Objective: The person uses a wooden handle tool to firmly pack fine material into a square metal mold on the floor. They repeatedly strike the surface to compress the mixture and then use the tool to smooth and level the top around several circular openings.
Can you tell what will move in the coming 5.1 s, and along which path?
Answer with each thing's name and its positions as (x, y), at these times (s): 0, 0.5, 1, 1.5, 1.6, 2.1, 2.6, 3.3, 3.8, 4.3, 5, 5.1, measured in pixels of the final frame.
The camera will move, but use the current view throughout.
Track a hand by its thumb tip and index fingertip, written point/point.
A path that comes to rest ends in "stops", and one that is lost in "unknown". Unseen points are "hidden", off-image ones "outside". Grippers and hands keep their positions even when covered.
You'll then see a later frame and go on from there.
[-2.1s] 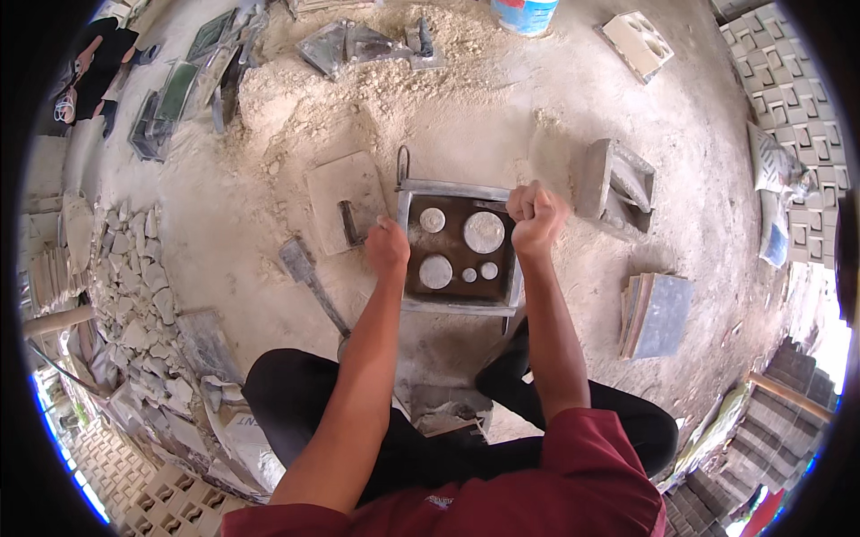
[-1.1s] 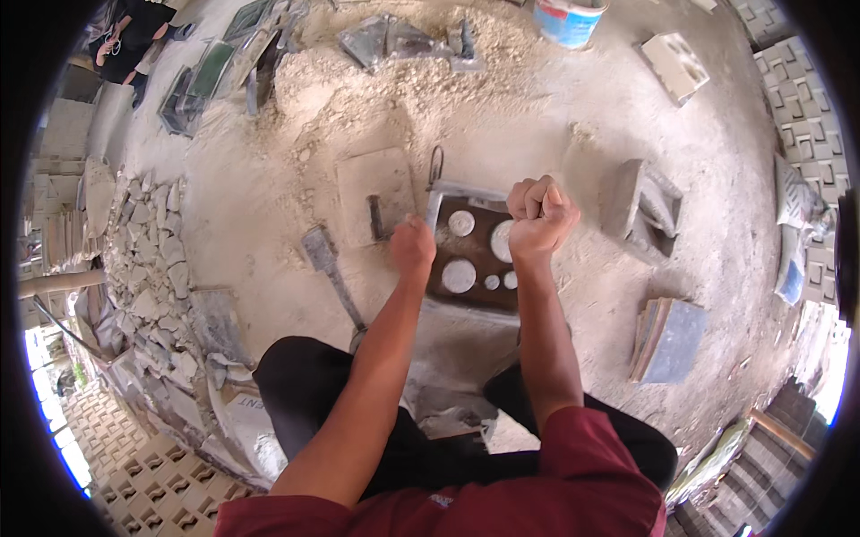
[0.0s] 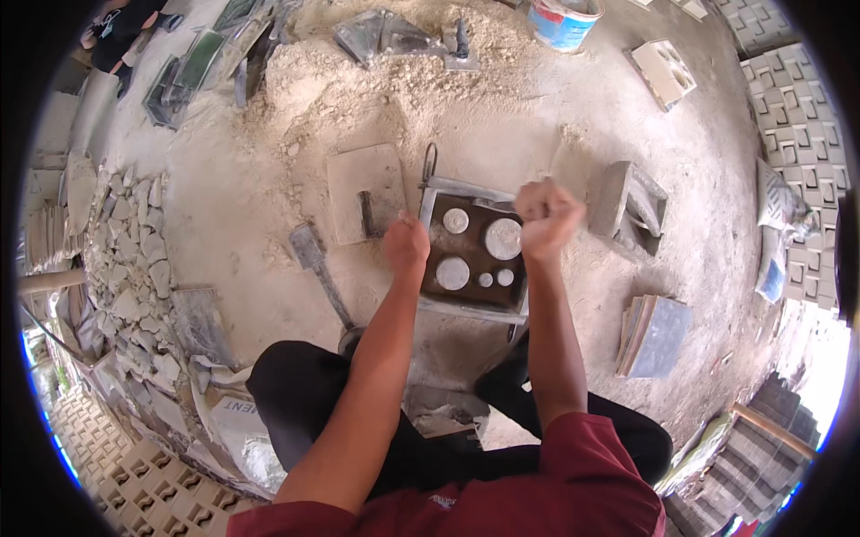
wooden-handled tamping tool: (513, 207) (546, 219) (550, 229) (539, 212) (535, 214) (488, 206) (548, 209) (516, 205) (491, 201) (499, 204) (510, 209) (521, 213)
right hand: (547, 189)/(540, 216) (586, 209)/(579, 233) (593, 231)/(581, 252) (580, 192)/(568, 216) (564, 199)/(552, 221) (517, 170)/(509, 194) (579, 184)/(573, 209) (550, 177)/(543, 201) (519, 183)/(511, 206) (464, 184)/(462, 210) (546, 196)/(535, 220) (565, 204)/(553, 228)

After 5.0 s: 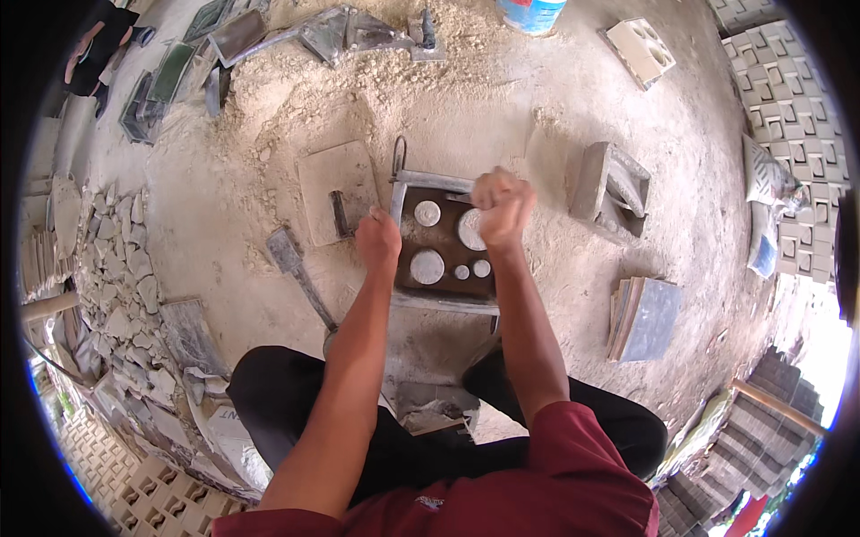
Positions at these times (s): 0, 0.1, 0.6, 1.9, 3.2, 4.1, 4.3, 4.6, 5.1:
wooden-handled tamping tool: (473, 199) (485, 201) (517, 202) (471, 196) (430, 194) (420, 196) (431, 195) (465, 204) (500, 209)
left hand: (371, 208)/(376, 226) (371, 209)/(375, 226) (369, 208)/(372, 226) (371, 209)/(374, 226) (434, 228)/(419, 203) stops
right hand: (509, 182)/(501, 208) (531, 189)/(521, 215) (572, 188)/(556, 215) (514, 175)/(505, 205) (457, 172)/(461, 206) (453, 202)/(457, 222) (456, 186)/(462, 211) (493, 201)/(490, 224) (520, 200)/(523, 222)

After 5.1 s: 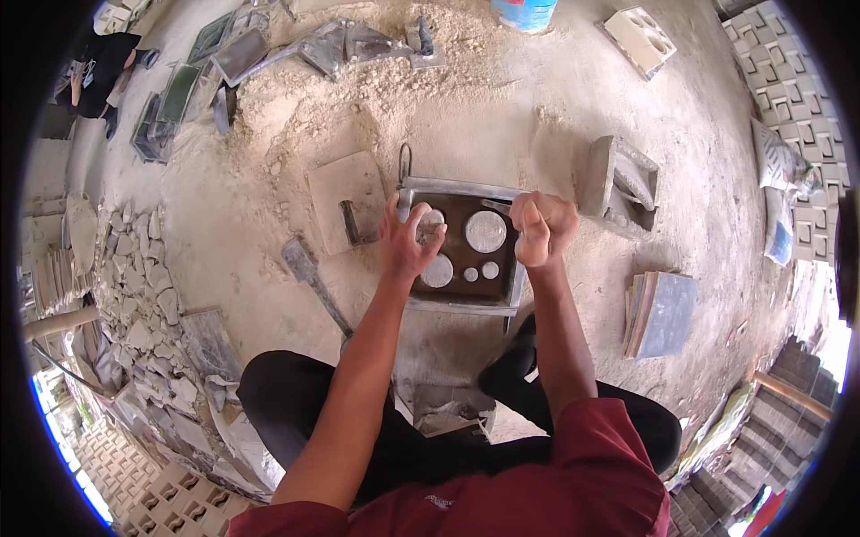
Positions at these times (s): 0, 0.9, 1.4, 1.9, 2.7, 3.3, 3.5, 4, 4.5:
wooden-handled tamping tool: (508, 209) (487, 250) (474, 223) (473, 261) (483, 258) (440, 242) (435, 243) (431, 255) (424, 218)
left hand: (444, 227)/(428, 205) (427, 219)/(416, 193) (426, 220)/(414, 190) (423, 216)/(407, 185) (407, 213)/(402, 194) (396, 212)/(401, 209) (401, 212)/(405, 208) (393, 212)/(400, 216) (398, 210)/(401, 208)
right hand: (527, 200)/(532, 222) (558, 238)/(518, 265) (508, 177)/(493, 210) (503, 225)/(488, 255) (506, 238)/(501, 270) (457, 217)/(463, 243) (447, 233)/(456, 254) (448, 232)/(444, 268) (459, 176)/(444, 209)

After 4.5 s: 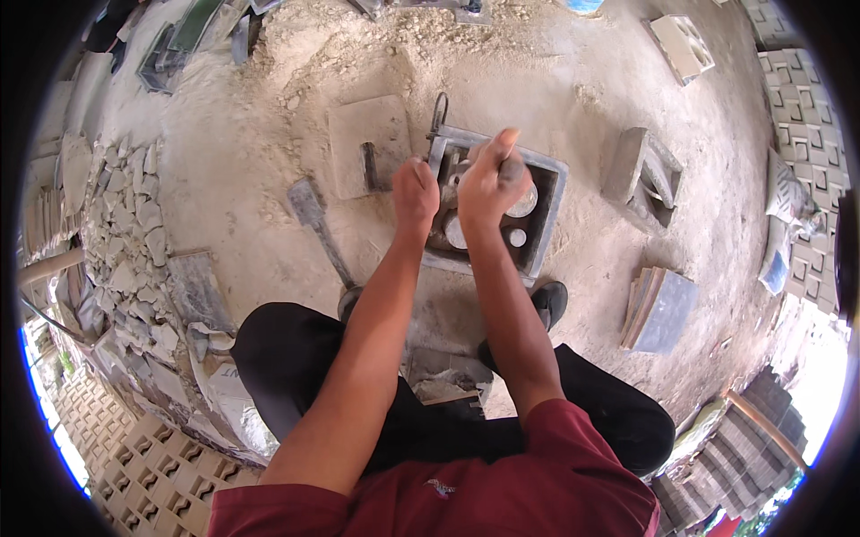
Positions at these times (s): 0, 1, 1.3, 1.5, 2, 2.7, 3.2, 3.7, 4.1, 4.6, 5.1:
wooden-handled tamping tool: (462, 169) (504, 160) (539, 166) (538, 165) (526, 155) (518, 158) (479, 142) (512, 153) (512, 167) (505, 203) (497, 206)
left hand: (421, 161)/(422, 160) (422, 164)/(417, 174) (419, 162)/(416, 172) (416, 164)/(409, 170) (418, 164)/(405, 169) (420, 162)/(412, 171) stops
right hand: (508, 131)/(483, 164) (520, 135)/(523, 172) (571, 144)/(558, 177) (599, 153)/(565, 174) (568, 124)/(550, 155) (551, 147)/(542, 177) (499, 108)/(497, 139) (557, 134)/(542, 161) (564, 139)/(536, 169) (546, 196)/(522, 237) (539, 207)/(518, 243)

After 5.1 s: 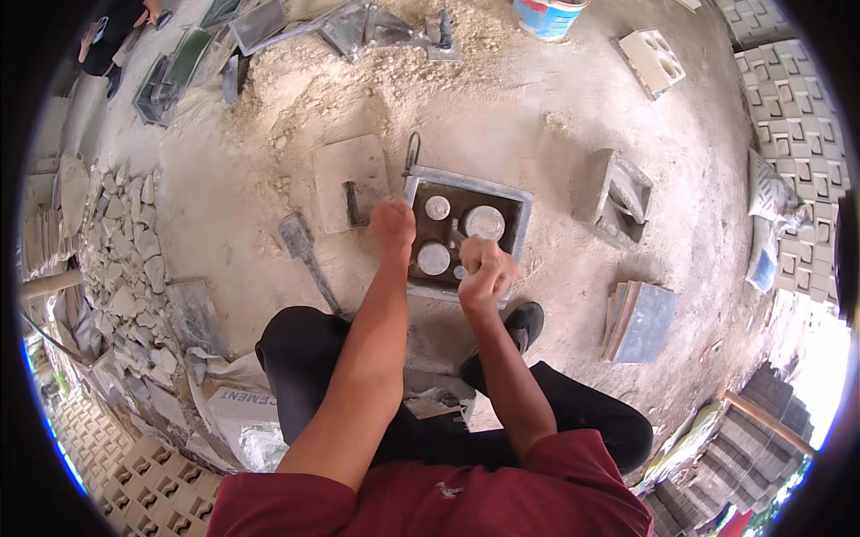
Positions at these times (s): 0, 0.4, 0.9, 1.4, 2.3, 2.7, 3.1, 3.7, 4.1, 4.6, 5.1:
wooden-handled tamping tool: (460, 239) (485, 260) (471, 265) (454, 254) (440, 233) (424, 227) (426, 191) (432, 218) (439, 228) (426, 254) (432, 199)
right hand: (496, 238)/(480, 270) (543, 266)/(515, 290) (502, 275)/(493, 299) (487, 248)/(479, 276) (482, 240)/(474, 263) (465, 201)/(445, 224) (462, 151)/(447, 179) (466, 197)/(452, 221) (489, 210)/(469, 237) (476, 248)/(457, 276) (477, 172)/(454, 195)

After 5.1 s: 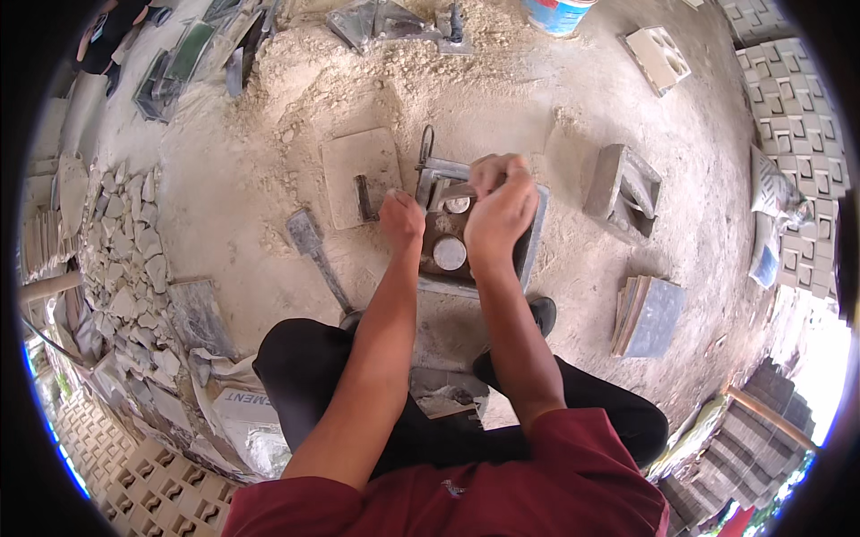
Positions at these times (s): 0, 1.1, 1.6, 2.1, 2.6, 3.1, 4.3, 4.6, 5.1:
wooden-handled tamping tool: (460, 191) (454, 243) (446, 265) (441, 266) (447, 230) (445, 182) (437, 274) (425, 293) (426, 274)
left hand: (400, 191)/(402, 198) (399, 189)/(399, 196) (402, 186)/(405, 193) (403, 187)/(405, 196) (408, 188)/(411, 198) (406, 189)/(407, 196) (372, 197)/(364, 193) (431, 194)/(417, 167) (362, 225)/(356, 217)
right hand: (507, 164)/(483, 187) (504, 243)/(484, 272) (484, 257)/(467, 285) (473, 276)/(458, 300) (483, 224)/(469, 252) (484, 155)/(472, 184) (466, 221)/(458, 252) (429, 253)/(427, 276) (445, 254)/(437, 281)

